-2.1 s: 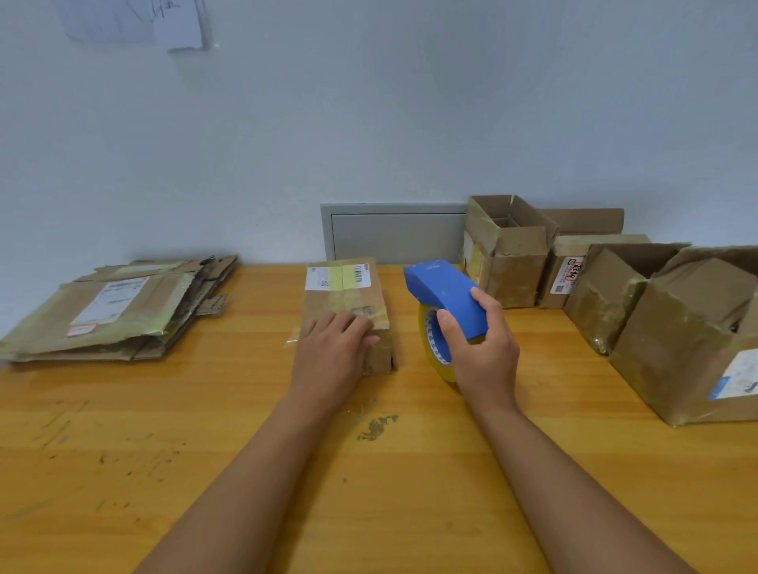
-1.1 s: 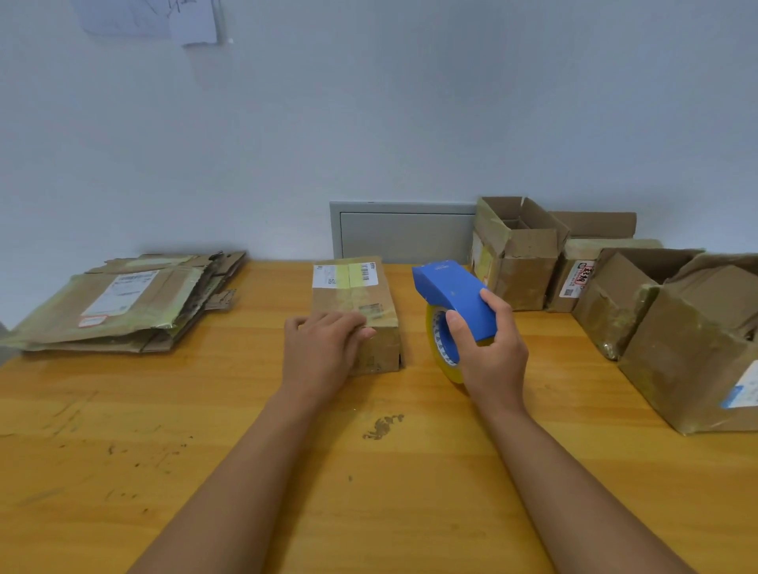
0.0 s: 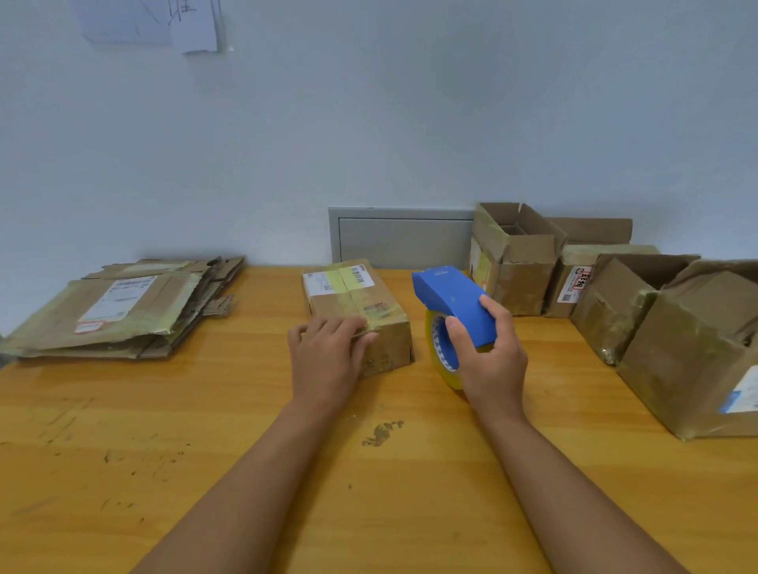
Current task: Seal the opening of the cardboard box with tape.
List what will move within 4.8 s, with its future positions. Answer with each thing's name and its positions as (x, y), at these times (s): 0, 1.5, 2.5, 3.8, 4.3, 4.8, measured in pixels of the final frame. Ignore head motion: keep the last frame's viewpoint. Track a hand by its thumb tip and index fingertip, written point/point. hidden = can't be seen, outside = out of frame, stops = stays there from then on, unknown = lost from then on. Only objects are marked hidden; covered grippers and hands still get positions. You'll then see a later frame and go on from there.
small oblong cardboard box: (356, 312) (359, 313) (311, 326) (313, 325) (312, 329) (322, 336)
blue tape dispenser with yellow tape roll: (455, 323) (455, 324) (458, 323) (456, 324) (469, 332) (470, 348)
left hand: (370, 336)/(363, 328) (358, 342)/(364, 324) (379, 339)/(376, 329) (381, 333)/(378, 326) (371, 340)/(368, 341) (249, 314)/(238, 302)
right hand: (452, 321)/(480, 296) (455, 320)/(482, 299) (462, 319)/(486, 297) (455, 319)/(481, 296) (433, 351)/(435, 307) (390, 334)/(393, 344)

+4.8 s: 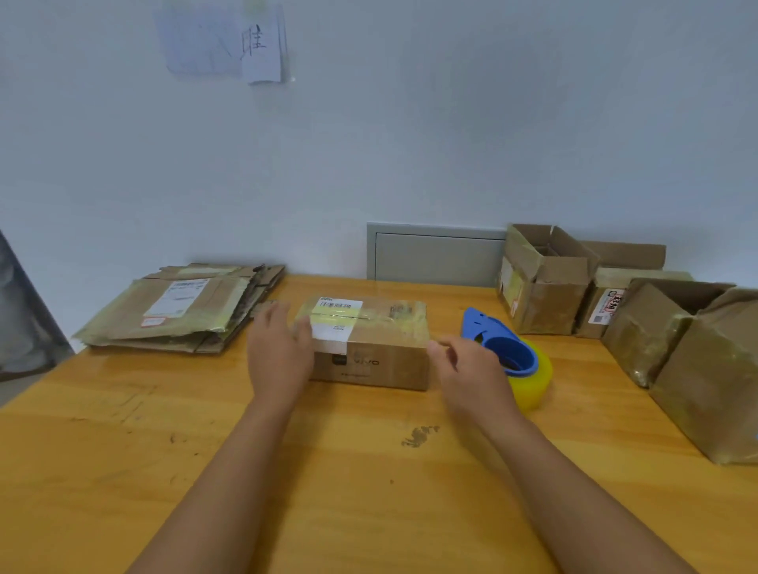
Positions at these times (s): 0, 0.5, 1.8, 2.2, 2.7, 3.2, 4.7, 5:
small oblong cardboard box: (364, 342) (360, 343) (369, 334) (371, 326) (350, 344) (365, 339) (354, 338) (351, 339)
left hand: (301, 318)/(290, 306) (283, 326)/(292, 344) (316, 317)/(303, 319) (323, 330)/(302, 317) (310, 326)/(291, 338) (344, 321)/(315, 310) (364, 380)/(328, 316) (352, 373)/(289, 321)
right hand: (430, 343)/(431, 353) (425, 339)/(424, 366) (425, 343)/(439, 338) (426, 345)/(436, 355) (394, 364)/(412, 362) (392, 352)/(437, 309) (374, 382)/(352, 355) (374, 371)/(400, 312)

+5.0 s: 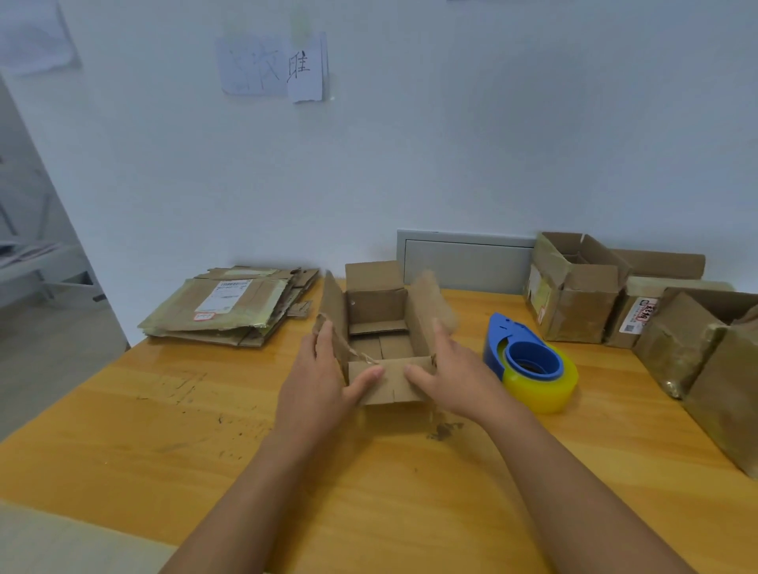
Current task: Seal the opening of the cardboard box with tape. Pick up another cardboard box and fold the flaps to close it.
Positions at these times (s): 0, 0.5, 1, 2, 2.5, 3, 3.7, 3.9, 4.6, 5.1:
small oblong cardboard box: (381, 337) (385, 337) (389, 338) (482, 263) (380, 302) (385, 304) (414, 283) (438, 280) (487, 281) (494, 280)
left hand: (382, 367)/(326, 318) (366, 360)/(319, 337) (353, 344)/(323, 320) (482, 285)/(446, 264) (378, 312)/(354, 303) (356, 318)/(346, 300) (394, 310)/(386, 277) (421, 316)/(414, 276) (460, 319)/(466, 271) (368, 325)/(363, 282)
right hand: (402, 368)/(427, 314) (399, 364)/(437, 325) (423, 355)/(444, 325) (508, 287)/(522, 264) (384, 327)/(414, 304) (404, 343)/(418, 318) (432, 310)/(446, 283) (457, 333)/(481, 297) (483, 370)/(499, 324) (384, 356)/(400, 314)

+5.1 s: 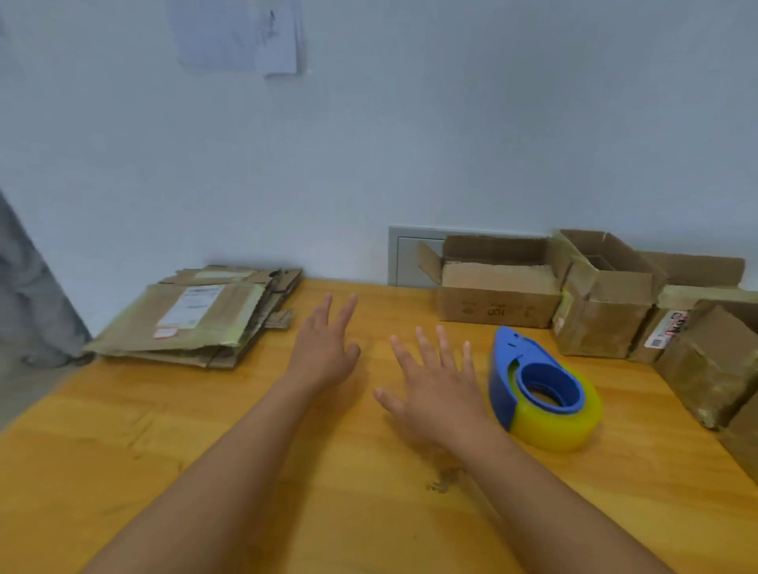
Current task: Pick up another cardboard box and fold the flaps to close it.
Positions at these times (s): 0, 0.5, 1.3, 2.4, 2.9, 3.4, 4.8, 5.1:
larger square cardboard box with worn tape: (182, 315) (192, 314) (240, 258) (375, 366) (366, 376) (368, 377) (371, 395) (374, 397)
left hand: (356, 341)/(350, 291) (220, 356)/(210, 312) (160, 300)/(176, 268) (242, 347)/(253, 309) (298, 367)/(280, 314) (296, 360)/(276, 315) (311, 338)/(316, 307) (365, 379)/(335, 304)
right hand: (374, 385)/(393, 331) (286, 397)/(307, 363) (317, 372)/(329, 346) (413, 371)/(467, 311) (397, 393)/(463, 312) (410, 384)/(439, 306) (414, 371)/(418, 315) (416, 373)/(421, 312)

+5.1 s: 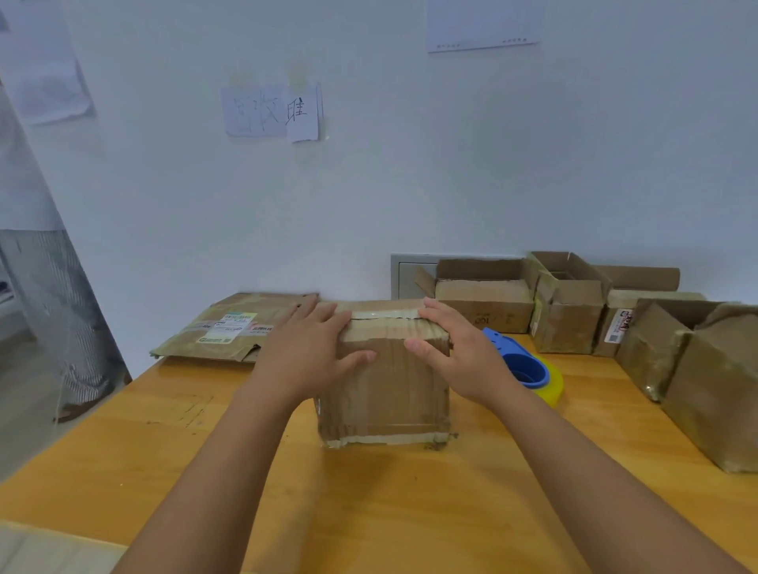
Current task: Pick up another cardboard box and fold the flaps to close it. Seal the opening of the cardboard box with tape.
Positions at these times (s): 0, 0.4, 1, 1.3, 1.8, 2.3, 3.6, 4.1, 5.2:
blue tape dispenser with yellow tape roll: (523, 369) (514, 368) (484, 369) (487, 369) (484, 368) (518, 280) (411, 269) (410, 269) (425, 261)
left hand: (376, 348)/(352, 303) (388, 362)/(376, 304) (390, 358)/(371, 306) (387, 355)/(369, 305) (373, 353)/(366, 306) (380, 346)/(376, 301) (335, 265)/(355, 259) (330, 263)/(352, 268) (304, 274)/(312, 285)
right hand: (411, 339)/(415, 306) (487, 370)/(501, 367) (518, 349)/(496, 335) (477, 353)/(490, 341) (477, 344)/(496, 342) (526, 255)/(540, 236) (424, 230)/(414, 216) (423, 229)/(413, 215) (420, 223)/(410, 207)

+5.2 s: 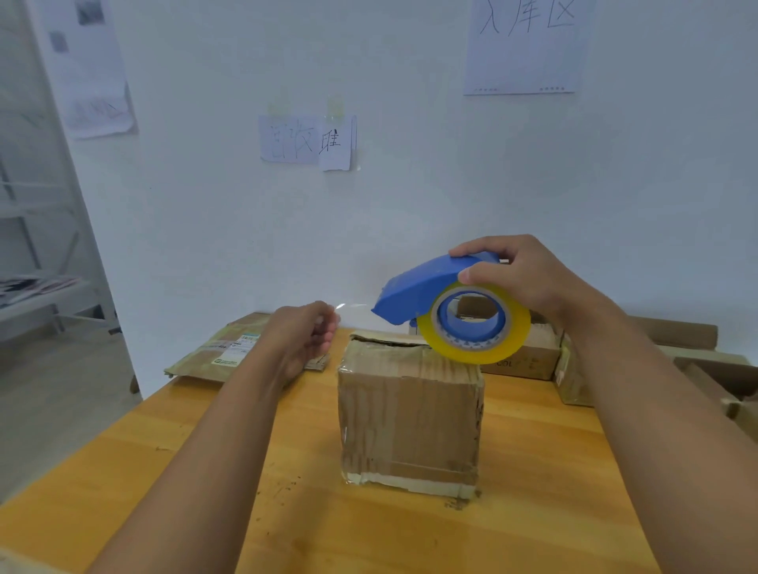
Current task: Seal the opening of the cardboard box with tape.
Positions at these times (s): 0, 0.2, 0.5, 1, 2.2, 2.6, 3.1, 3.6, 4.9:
blue tape dispenser with yellow tape roll: (459, 308) (453, 317) (445, 320) (442, 323) (447, 321) (459, 318) (500, 327) (505, 325) (531, 348)
left hand: (332, 310)/(339, 322) (340, 327)/(339, 340) (343, 349)/(340, 362) (345, 333)/(354, 335) (390, 353)/(387, 355) (416, 370)/(399, 335) (420, 379)/(406, 334) (444, 391)/(428, 337) (501, 399)/(457, 362)
right hand: (459, 271)/(450, 255) (450, 281)/(439, 268) (438, 282)/(429, 272) (432, 284)/(422, 277) (449, 275)/(441, 266) (458, 273)/(449, 267) (503, 284)/(494, 273) (504, 285)/(494, 273) (552, 326)/(541, 299)

